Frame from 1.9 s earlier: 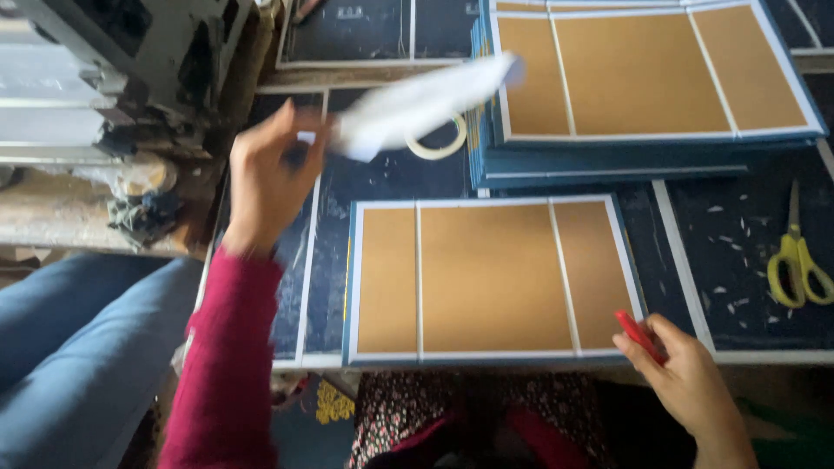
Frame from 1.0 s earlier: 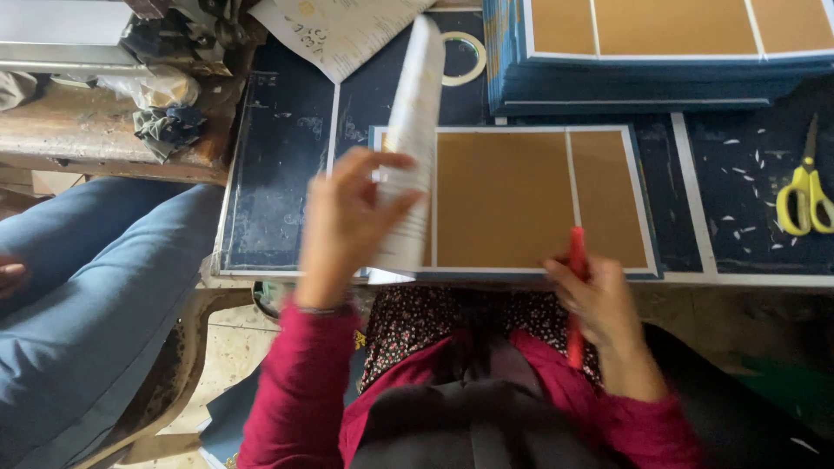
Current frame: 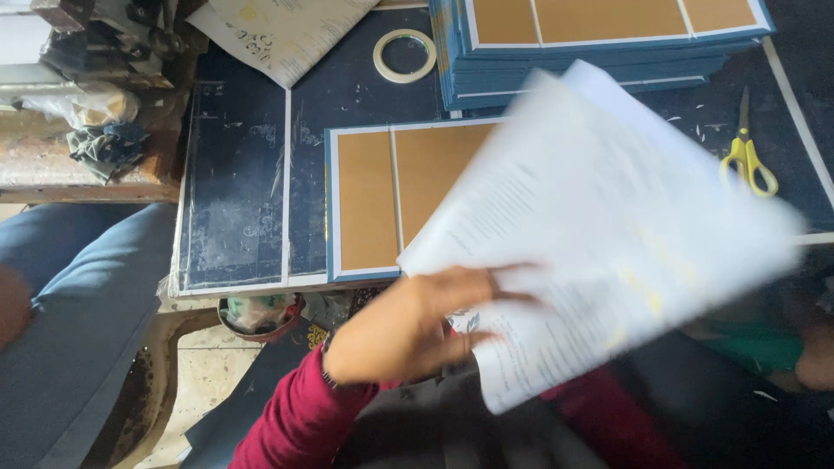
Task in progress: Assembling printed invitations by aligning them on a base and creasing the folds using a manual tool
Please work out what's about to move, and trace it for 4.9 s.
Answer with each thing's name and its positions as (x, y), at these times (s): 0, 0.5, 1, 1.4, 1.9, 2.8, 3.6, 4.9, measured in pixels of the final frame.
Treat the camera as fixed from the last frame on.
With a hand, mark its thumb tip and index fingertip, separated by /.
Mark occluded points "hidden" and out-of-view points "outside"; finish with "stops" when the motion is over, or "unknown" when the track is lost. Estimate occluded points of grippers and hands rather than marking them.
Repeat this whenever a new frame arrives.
white printed invitation sheet: (599, 234) (555, 263) (498, 169) (492, 171) (496, 175) (438, 190) (452, 194) (462, 196)
red creasing stick: (550, 276) (623, 275) (681, 274) (671, 272) (672, 270) (655, 250) (653, 243) (639, 254)
left hand: (492, 323)/(523, 291) (411, 243)/(404, 238) (325, 244)/(319, 245) (327, 247)/(321, 255) (332, 247)/(326, 254) (323, 255)/(317, 258) (367, 251)/(349, 223) (546, 184)/(517, 128)
right hand: (395, 230)/(417, 233) (480, 194)/(489, 181) (659, 229)/(671, 233) (652, 236)/(660, 238) (652, 237)/(659, 235) (615, 240)/(626, 241) (614, 243)/(614, 225) (612, 247)/(617, 231)

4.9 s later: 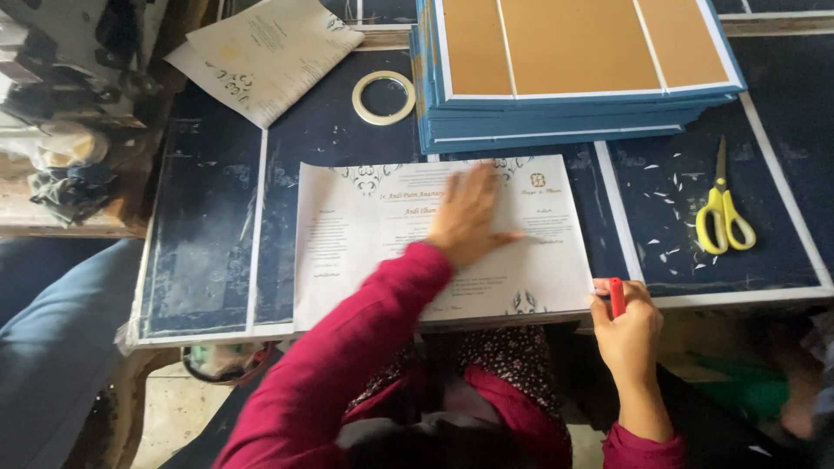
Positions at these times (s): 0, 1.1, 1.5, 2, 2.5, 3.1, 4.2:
red creasing stick: (619, 307) (685, 345) (552, 386) (521, 244) (540, 323) (544, 389) (517, 234)
left hand: (524, 235)/(497, 176) (457, 328)/(439, 257) (507, 293)/(498, 234) (513, 307)/(497, 235) (515, 308)/(488, 232) (502, 286)/(487, 233) (305, 274)/(295, 264)
right hand: (592, 298)/(597, 282) (663, 286)/(673, 294) (532, 327)/(536, 297) (504, 199)/(502, 185) (516, 266)/(516, 247) (523, 334)/(524, 305) (509, 178)/(506, 169)

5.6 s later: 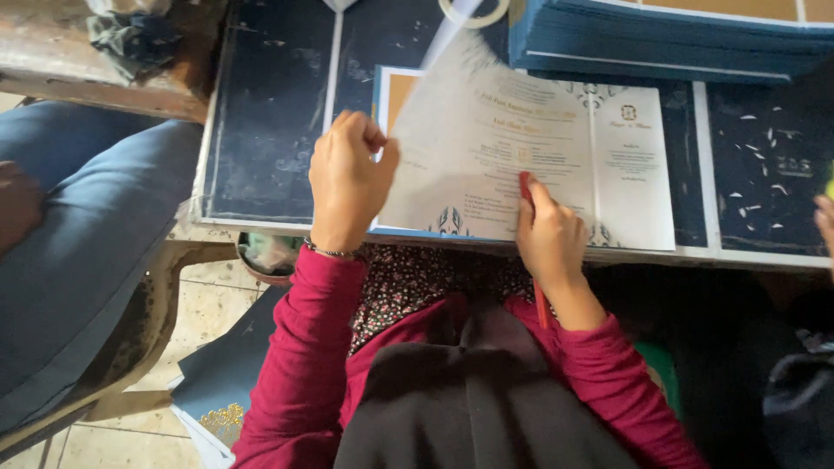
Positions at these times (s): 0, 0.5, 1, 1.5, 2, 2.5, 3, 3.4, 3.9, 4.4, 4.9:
white printed invitation sheet: (521, 156) (512, 150) (508, 157) (513, 156) (518, 153) (496, 165) (494, 164) (501, 164) stops
red creasing stick: (534, 250) (449, 278) (454, 235) (451, 156) (441, 298) (495, 146) (516, 261) (697, 278) (692, 127) (699, 199) (674, 252)
left hand: (391, 149)/(378, 154) (372, 169)/(361, 172) (370, 169)/(361, 172) (370, 170)/(360, 173) (370, 169)/(362, 171) (355, 170)/(359, 168) (359, 170)/(360, 168) (365, 171)/(362, 167) stops
right hand: (526, 204)/(525, 184) (439, 224)/(441, 205) (440, 176)/(442, 158) (441, 111)/(444, 106) (436, 249)/(442, 217) (494, 123)/(487, 95) (524, 224)/(516, 199) (687, 248)/(689, 221) (654, 106)/(649, 97) (653, 175)/(636, 162) (624, 228)/(604, 218)

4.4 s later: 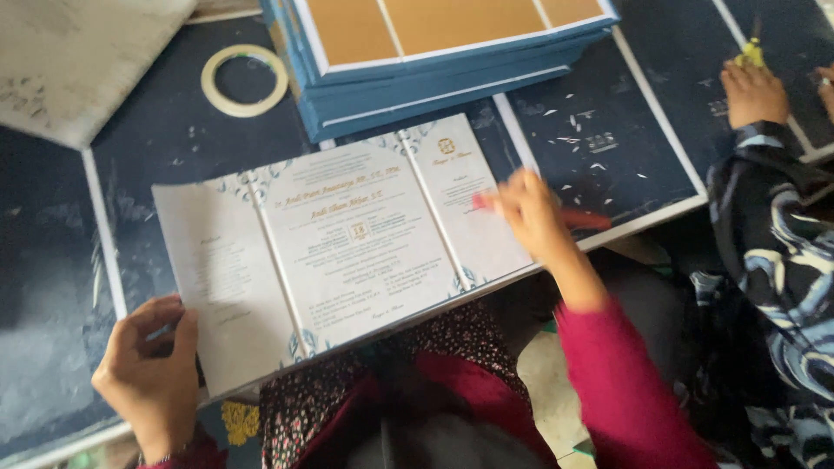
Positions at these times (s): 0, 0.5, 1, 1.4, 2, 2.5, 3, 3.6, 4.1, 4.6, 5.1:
red creasing stick: (542, 211) (538, 273) (476, 185) (450, 159) (420, 224) (397, 310) (360, 272) (318, 239) (283, 179) (273, 200) (263, 228)
left hand: (184, 316)/(175, 309) (190, 319)/(180, 315) (189, 321)/(177, 320) (197, 317)/(177, 316) (192, 317)/(173, 317) (187, 319)/(174, 320) (187, 317)/(171, 318) (176, 321)/(170, 319) (170, 321)/(165, 315) (155, 327)/(142, 314) (188, 321)/(161, 307)
right hand: (497, 200)/(478, 192) (489, 264)/(469, 259) (435, 175)/(432, 177) (403, 159)/(400, 154) (376, 219)/(381, 221) (350, 313)/(337, 314) (317, 275)/(310, 282) (248, 247)/(264, 243) (231, 181)/(222, 183) (220, 221)/(221, 213) (200, 250)/(213, 241)

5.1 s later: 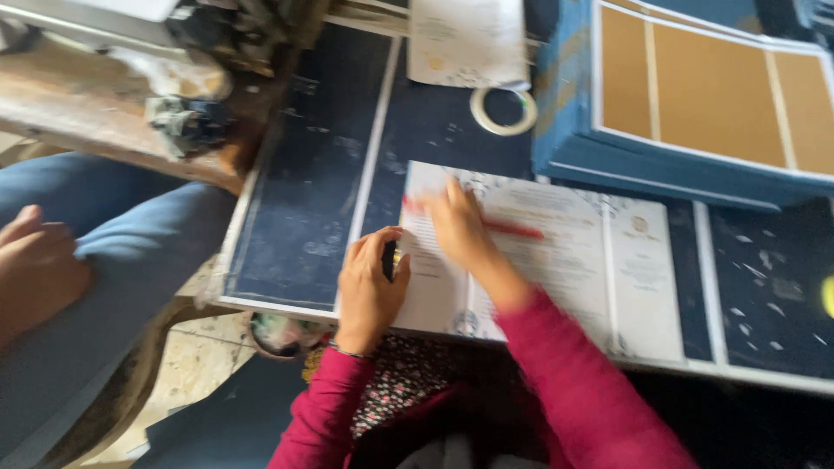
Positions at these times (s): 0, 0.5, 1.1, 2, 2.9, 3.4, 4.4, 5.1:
red creasing stick: (473, 219) (644, 248) (673, 266) (425, 342) (634, 421) (548, 389) (716, 428) (696, 246)
left hand: (403, 260)/(397, 240) (410, 269)/(404, 245) (407, 268)/(403, 248) (397, 263)/(419, 258) (412, 256)/(410, 255) (408, 254)/(407, 253) stops
right hand: (420, 213)/(431, 210) (624, 210)/(623, 197) (669, 224)/(667, 211) (407, 334)/(397, 336) (617, 366)/(627, 344) (546, 362)/(549, 326) (716, 378)/(721, 352) (661, 215)/(654, 203)

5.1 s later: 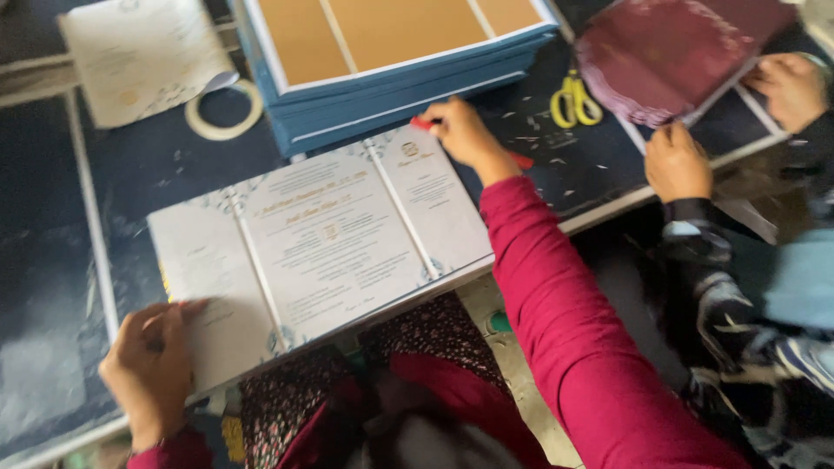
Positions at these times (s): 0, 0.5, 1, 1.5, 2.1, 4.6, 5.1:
red creasing stick: (472, 143) (474, 273) (460, 340) (414, 186) (197, 329) (525, 172) (520, 214)
left hand: (167, 314)/(173, 311) (167, 318)/(175, 311) (169, 315)/(176, 311) (164, 322)/(159, 314) (121, 338)/(109, 324) outside (311, 144)/(305, 140)
right hand: (431, 132)/(418, 125) (455, 251)/(435, 232) (431, 286)/(424, 265) (384, 151)/(380, 147) (177, 317)/(156, 301) (511, 155)/(516, 161) (490, 190)/(483, 172)

